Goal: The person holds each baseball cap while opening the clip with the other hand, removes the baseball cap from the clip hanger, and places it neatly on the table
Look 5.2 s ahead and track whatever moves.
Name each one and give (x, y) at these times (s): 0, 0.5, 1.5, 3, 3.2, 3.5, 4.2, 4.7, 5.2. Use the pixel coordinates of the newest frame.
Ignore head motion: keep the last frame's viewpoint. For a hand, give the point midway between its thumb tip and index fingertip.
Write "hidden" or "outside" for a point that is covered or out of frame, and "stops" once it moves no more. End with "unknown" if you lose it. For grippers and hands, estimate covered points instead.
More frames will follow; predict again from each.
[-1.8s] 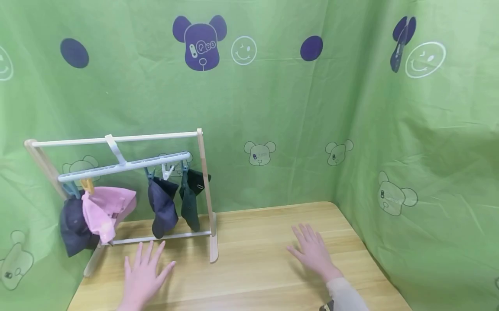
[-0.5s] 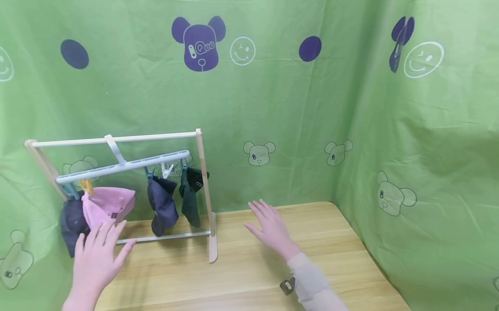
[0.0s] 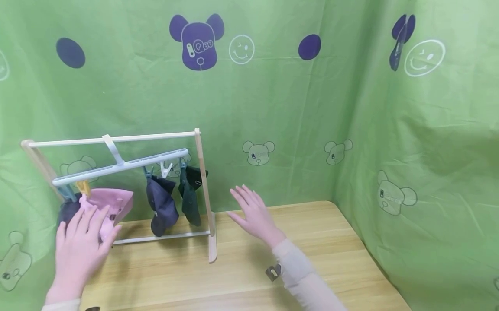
small wooden drying rack: (129, 194) (129, 194) (129, 194) (129, 194) (129, 195) (129, 195) (130, 195) (131, 195) (142, 194)
light blue clip hanger: (122, 167) (122, 167) (122, 167) (122, 167) (121, 166) (121, 165) (121, 165) (122, 166) (133, 165)
black baseball cap with yellow detail: (69, 212) (69, 212) (69, 212) (69, 212) (73, 222) (76, 225) (75, 223) (71, 225) (83, 225)
left hand: (128, 215) (115, 200) (92, 169) (89, 138) (88, 136) (86, 136) (88, 137) (90, 138) (102, 137)
right hand: (242, 200) (226, 190) (201, 170) (182, 139) (182, 138) unknown

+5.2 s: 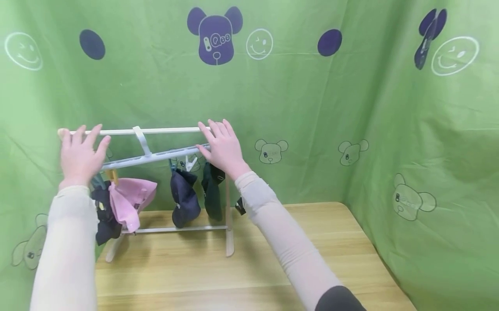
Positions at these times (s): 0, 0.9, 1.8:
small wooden drying rack: (156, 187) (178, 186) (204, 184)
light blue clip hanger: (148, 158) (171, 157) (200, 156)
black baseball cap with yellow detail: (104, 215) (125, 214) (152, 209)
left hand: (119, 129) (143, 133) (174, 135)

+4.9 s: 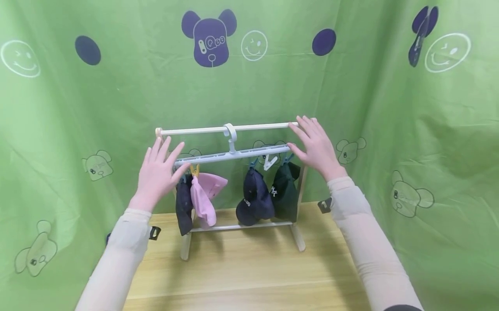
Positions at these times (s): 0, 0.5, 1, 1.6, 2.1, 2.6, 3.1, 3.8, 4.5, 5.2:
left hand: (199, 154) (195, 168) (192, 181) (190, 191) (191, 198) (194, 201) (196, 201) (196, 203) (198, 207) (198, 210)
right hand: (300, 135) (294, 149) (279, 161) (256, 166) (240, 173) (228, 178) (221, 184) (209, 188) (203, 187) (197, 185)

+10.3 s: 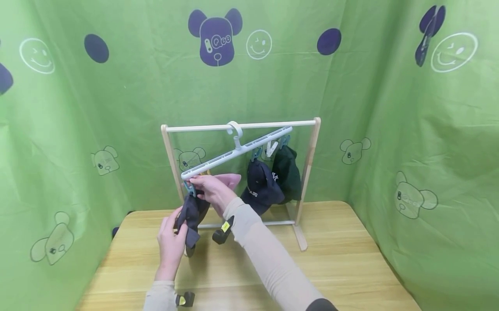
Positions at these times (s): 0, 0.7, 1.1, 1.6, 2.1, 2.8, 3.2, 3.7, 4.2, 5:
left hand: (196, 214) (198, 214) (199, 216) (200, 217) (200, 218) (200, 220) (199, 221) (198, 223) (196, 224) (188, 225)

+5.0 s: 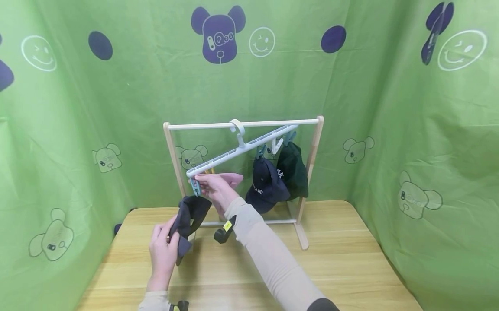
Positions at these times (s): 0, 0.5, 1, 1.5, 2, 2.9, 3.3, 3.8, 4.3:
black baseball cap with yellow detail: (189, 222) (184, 223) (176, 224) (166, 226) (157, 231) (149, 234) (149, 235) (151, 237) (151, 240)
left hand: (190, 223) (184, 223) (176, 225) (166, 228) (158, 232) (151, 236) (151, 238) (154, 240) (158, 244)

